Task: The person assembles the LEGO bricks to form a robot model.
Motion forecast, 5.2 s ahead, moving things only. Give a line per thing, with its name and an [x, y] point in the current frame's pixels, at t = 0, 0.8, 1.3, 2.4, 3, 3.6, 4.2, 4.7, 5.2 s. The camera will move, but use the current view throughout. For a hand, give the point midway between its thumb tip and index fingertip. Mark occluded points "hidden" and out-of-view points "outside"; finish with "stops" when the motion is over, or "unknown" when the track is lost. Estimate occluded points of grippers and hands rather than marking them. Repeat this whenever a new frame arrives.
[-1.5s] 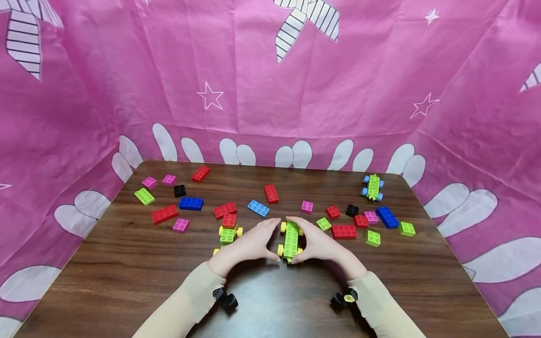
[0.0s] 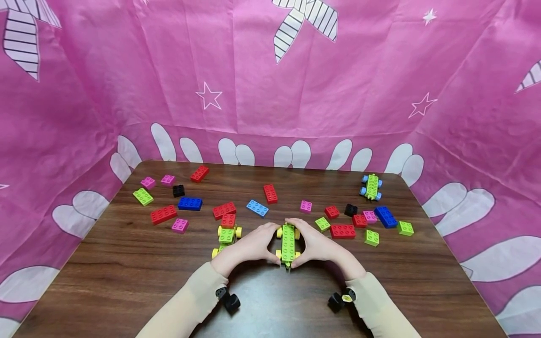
right hand: [292, 244] [296, 245] [295, 247] [294, 248] [306, 223] [314, 207] stops

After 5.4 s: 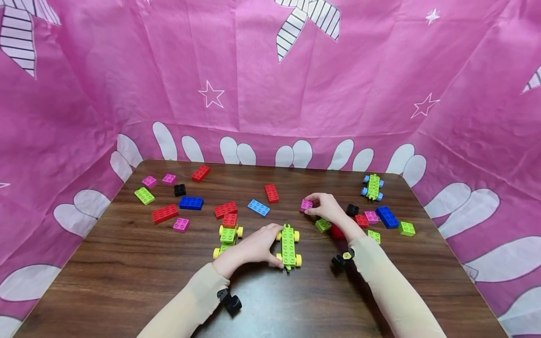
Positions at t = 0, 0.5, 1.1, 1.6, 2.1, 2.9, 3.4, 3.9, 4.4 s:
small pink square brick: [306, 205] [302, 207] [295, 219] [292, 228] [290, 233] stops
right hand: [311, 207] [306, 209] [298, 223] [295, 233] [293, 238] stops

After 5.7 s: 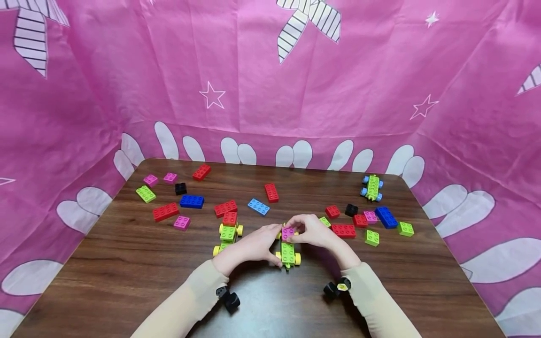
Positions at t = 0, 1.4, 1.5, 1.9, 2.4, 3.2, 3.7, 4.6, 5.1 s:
lime green rectangular brick: [145, 193] [145, 193] [145, 193] [145, 193] [147, 193] [147, 192] [146, 192] [168, 177] [202, 172]
left hand: [289, 245] [195, 188] [185, 187] [157, 186] [149, 189] [146, 193] [145, 193] [169, 177] [206, 174]

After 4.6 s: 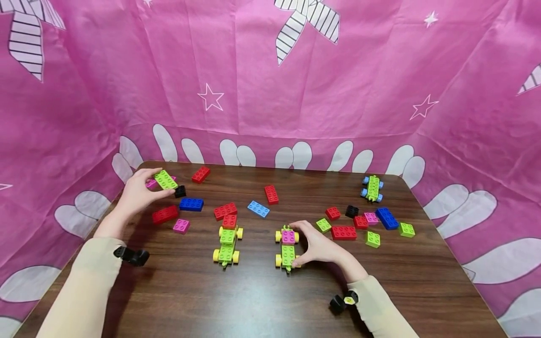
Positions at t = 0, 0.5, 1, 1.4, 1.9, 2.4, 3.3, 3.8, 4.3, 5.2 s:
lime green rectangular brick: [166, 180] [200, 175] [232, 182] [259, 198] [283, 221] [288, 231] stops
left hand: [168, 180] [205, 176] [240, 183] [267, 199] [291, 223] [297, 233] [297, 237] stops

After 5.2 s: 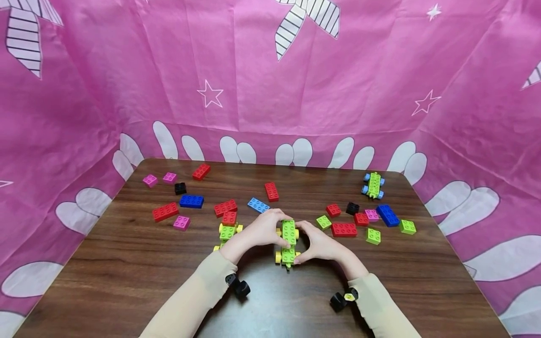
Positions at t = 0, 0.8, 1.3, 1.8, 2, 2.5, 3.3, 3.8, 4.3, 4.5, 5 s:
right hand: [297, 246] [297, 245] [297, 246] [297, 246] [297, 246] [297, 246] [297, 246] [297, 246] [297, 245] [298, 243] [309, 231]

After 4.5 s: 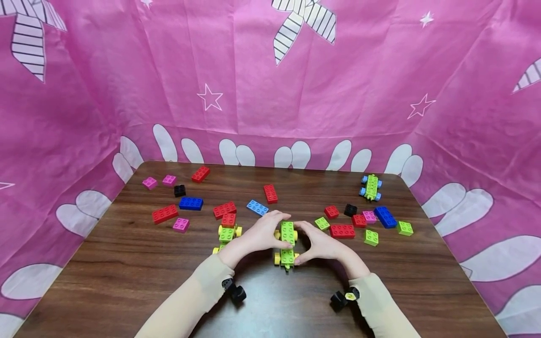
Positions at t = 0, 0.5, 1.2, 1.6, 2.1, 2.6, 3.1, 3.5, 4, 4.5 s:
small red square brick: [331, 212] [331, 212] [331, 212] [331, 212] [331, 212] [331, 212] [332, 211] [331, 208] [330, 203] [316, 203]
right hand: [297, 244] [308, 232] [338, 214] [341, 211] [337, 213] [336, 213] [336, 212] [336, 209] [334, 204] [319, 204]

